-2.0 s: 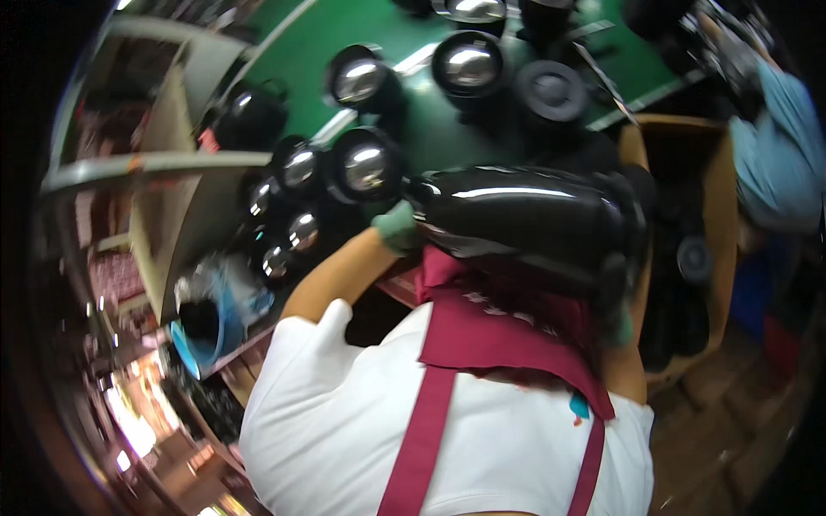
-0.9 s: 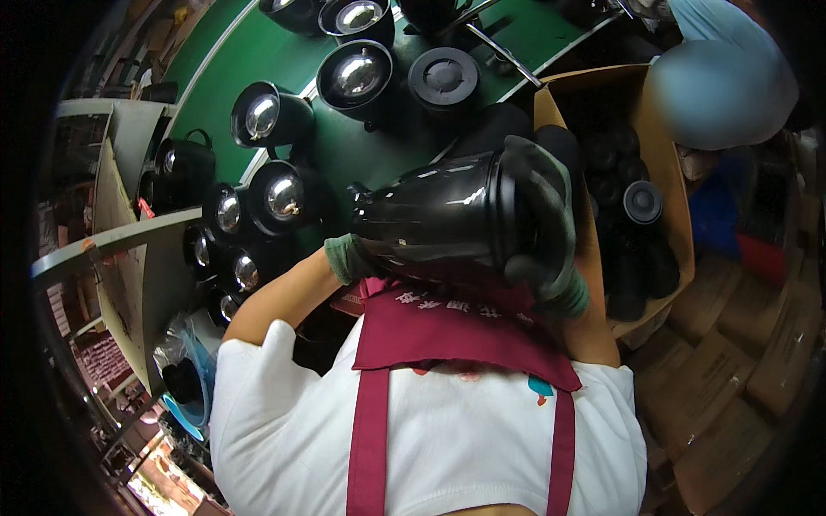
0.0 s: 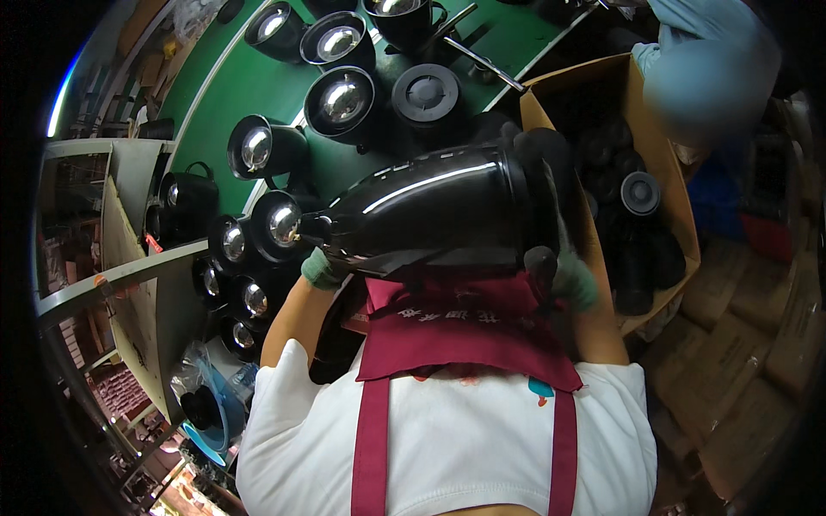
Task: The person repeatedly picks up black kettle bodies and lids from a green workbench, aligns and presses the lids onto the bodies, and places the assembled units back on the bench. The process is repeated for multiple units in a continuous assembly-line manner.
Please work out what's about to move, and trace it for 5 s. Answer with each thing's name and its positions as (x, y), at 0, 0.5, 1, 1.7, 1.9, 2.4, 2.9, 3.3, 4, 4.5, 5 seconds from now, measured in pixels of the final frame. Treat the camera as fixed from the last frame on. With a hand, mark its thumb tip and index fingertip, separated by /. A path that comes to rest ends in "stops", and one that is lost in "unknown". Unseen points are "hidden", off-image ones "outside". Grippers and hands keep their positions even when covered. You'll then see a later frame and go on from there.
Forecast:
black kettle body: (419, 213) (452, 205) (452, 207) (468, 216) (466, 211) (499, 223) (513, 224) (509, 233) stops
round black lid: (529, 204) (556, 195) (542, 192) (574, 209) (564, 204) (540, 196) (521, 190) (506, 202) stops
metal T-handle wrench: (483, 62) (483, 62) (483, 62) (483, 62) (483, 62) (483, 62) (492, 57) (552, 161) (505, 185) (520, 183) (492, 161)
left hand: (354, 213)/(360, 193) (396, 211)/(405, 186) (418, 222)/(428, 194) (409, 200)/(417, 171) (404, 207)/(415, 179) (476, 244)/(486, 183) (495, 239)/(498, 162) (526, 174)/(523, 143) (515, 132)/(522, 121) (519, 113)/(496, 70) (491, 184)/(476, 161)
right hand: (532, 237)/(531, 158) (549, 212)/(543, 152) (545, 212)/(537, 148) (544, 186)/(533, 140) (568, 204)/(551, 152) (532, 187)/(546, 159) (511, 82)/(519, 68) (561, 177)/(551, 153) (491, 268)/(492, 255) (511, 132)/(507, 109) (473, 119)/(478, 124)

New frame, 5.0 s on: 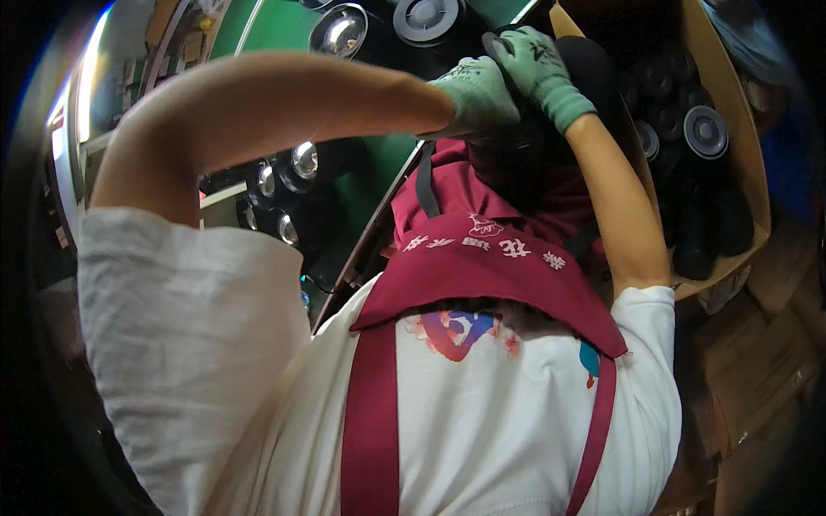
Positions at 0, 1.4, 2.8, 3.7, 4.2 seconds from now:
black kettle body: (514, 165) (253, 28) (285, 35) stops
black kettle body: outside outside outside (410, 172) (409, 151)
round black lid: (427, 14) (427, 14) hidden outside (465, 115)
metal T-handle wrench: (506, 84) outside stops
left hand: (511, 111)/(496, 87) (230, 65)/(244, 40) (287, 70)/(302, 40) (397, 190)/(403, 158) (393, 162)/(404, 134)
right hand: (486, 41)/(499, 49) (360, 17)/outside outside (436, 27)/outside (460, 176)/(472, 67)

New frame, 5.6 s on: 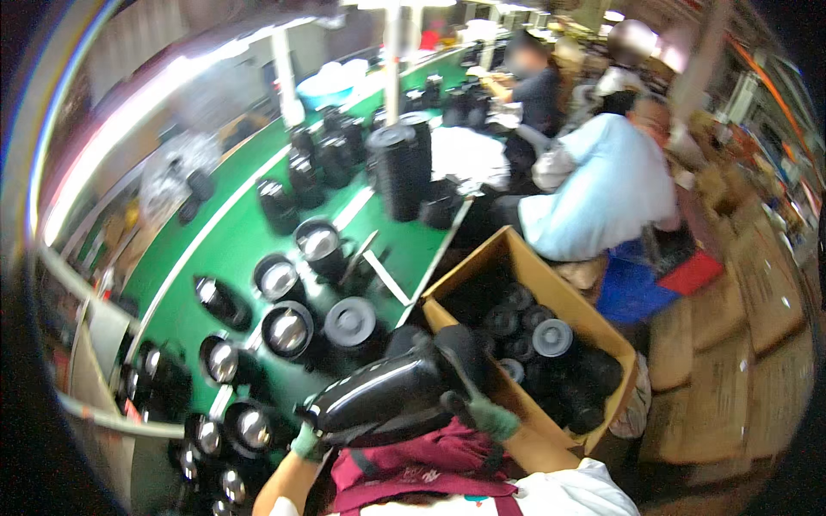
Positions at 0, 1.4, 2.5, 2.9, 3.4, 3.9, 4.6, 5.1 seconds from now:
black kettle body: (377, 397) (410, 405) (429, 407) (429, 407) (429, 407) (429, 407) (429, 407) (427, 417)
round black lid: (443, 372) (467, 387) (425, 387) (425, 387) (425, 387) (425, 387) (425, 387) (426, 397)
metal T-handle wrench: (386, 276) (386, 276) (445, 355) (432, 360) (426, 386) (402, 368) (400, 387) (397, 274)
left hand: (325, 395)/(340, 388) (380, 413)/(378, 376) (434, 362)/(425, 347) (423, 374)/(412, 363) (453, 326)/(457, 305) (415, 368)/(406, 362) (389, 386)/(406, 365) (438, 443)/(440, 402)
right hand: (439, 370)/(426, 341) (465, 365)/(451, 353) (463, 359)/(445, 340) (453, 345)/(438, 337) (414, 457)/(404, 445) (391, 347)/(387, 337) (415, 380)/(432, 377) (420, 289)/(429, 285)

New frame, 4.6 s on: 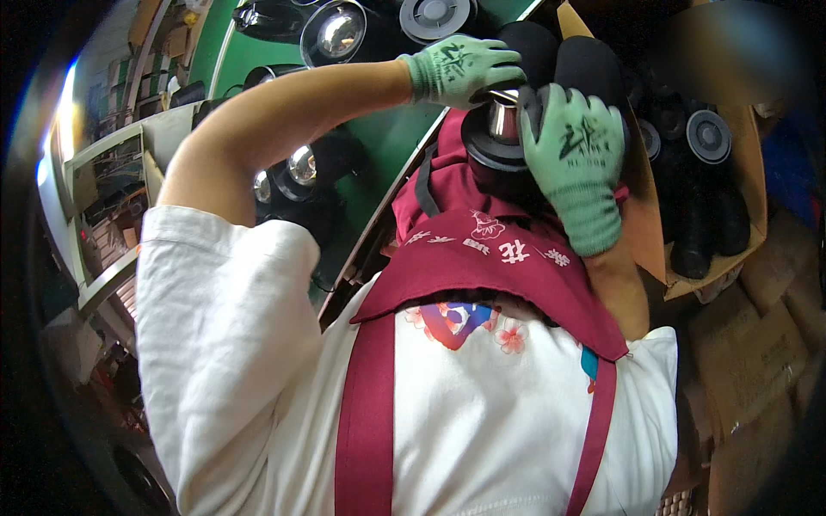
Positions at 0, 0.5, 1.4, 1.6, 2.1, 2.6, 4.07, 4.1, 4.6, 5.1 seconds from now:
black kettle body: (503, 170) (545, 170) outside outside outside stops
black kettle body: (341, 34) (341, 34) (341, 34) (341, 34) (329, 43) (412, 126) (412, 87) (412, 94) (414, 88) (400, 107)
round black lid: (498, 135) (558, 140) hidden hidden hidden hidden hidden hidden hidden hidden
round black lid: hidden hidden hidden hidden hidden hidden hidden hidden outside (513, 22)
metal T-handle wrench: (506, 103) outside hidden hidden outside stops
left hand: (490, 98)/(521, 72) (535, 203)/(558, 143) (267, 95)/(243, 73) (357, 110)/(321, 60) (336, 94)/(309, 61) (401, 164)/(394, 126) (420, 113)/(441, 92) (416, 115)/(437, 96) (399, 117)/(424, 104) (375, 120)/(395, 98)
right hand: (529, 98)/(555, 101) outside outside outside (413, 57)/(381, 46) (474, 166)/(469, 106) outside outside (552, 1)/outside (550, 33)/outside

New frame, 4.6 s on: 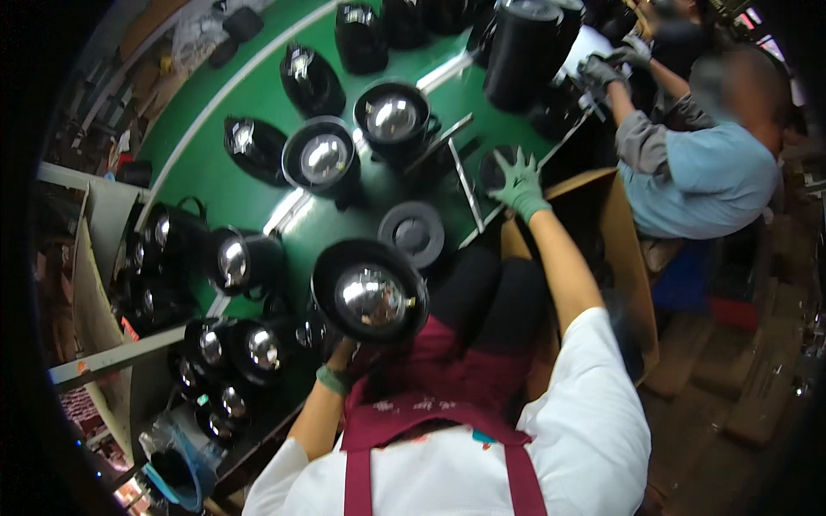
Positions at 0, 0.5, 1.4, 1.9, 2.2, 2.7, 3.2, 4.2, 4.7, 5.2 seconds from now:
black kettle body: (368, 297) (362, 323) (403, 368) (407, 359) (405, 374) (417, 375) (422, 365) (429, 372) (436, 385) (471, 400)
round black lid: (506, 172) (480, 292) (492, 357) (496, 364) (485, 388) (495, 393) (526, 336) (533, 353) (531, 387) (563, 419)
left hand: (352, 319)/(370, 305) (337, 327)/(351, 303) (342, 345)/(351, 319) (368, 346)/(381, 322) (382, 356)/(399, 335) (390, 363)/(406, 344) (364, 348)/(375, 324) (378, 361)/(386, 333) (377, 357)/(388, 327) (381, 348)/(417, 342)
right hand: (482, 196)/(489, 150) (511, 316)/(498, 233) (494, 372)/(492, 305) (503, 384)/(503, 310) (479, 428)/(495, 342) (480, 419)/(495, 348) (517, 353)/(523, 317) (515, 341)/(509, 306) (519, 400)/(527, 339) (530, 453)/(549, 398)

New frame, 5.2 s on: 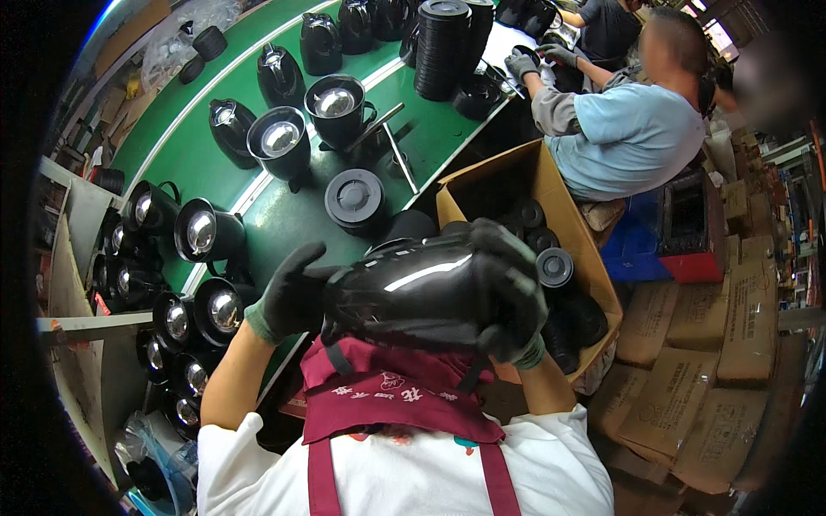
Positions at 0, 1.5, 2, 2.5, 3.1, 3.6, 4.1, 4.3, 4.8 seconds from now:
black kettle body: (410, 294) (399, 260) (341, 250) (172, 113) (204, 135) stops
black kettle body: (337, 110) (337, 110) (337, 110) (337, 110) (367, 76) (350, 295) (307, 326) (322, 309) (315, 298)
round black lid: (501, 290) (500, 270) (403, 232) hidden hidden hidden hidden hidden hidden
left hand: (330, 272)/(363, 270) (325, 199)/(328, 190) (263, 224)/(279, 218) (173, 108)/(179, 93) (226, 144)/(218, 102) (313, 322)/(311, 285) (315, 336)/(319, 313) (326, 335)/(323, 312) (323, 334)/(324, 308)
right hand: (478, 339)/(479, 266) (489, 260)/(494, 219) (450, 200)/(424, 163) (396, 196)/(404, 171) (383, 105)/(390, 85) (419, 314)/(422, 256) (352, 324)/(342, 314) (345, 237)/(338, 215) (345, 214)/(355, 154)

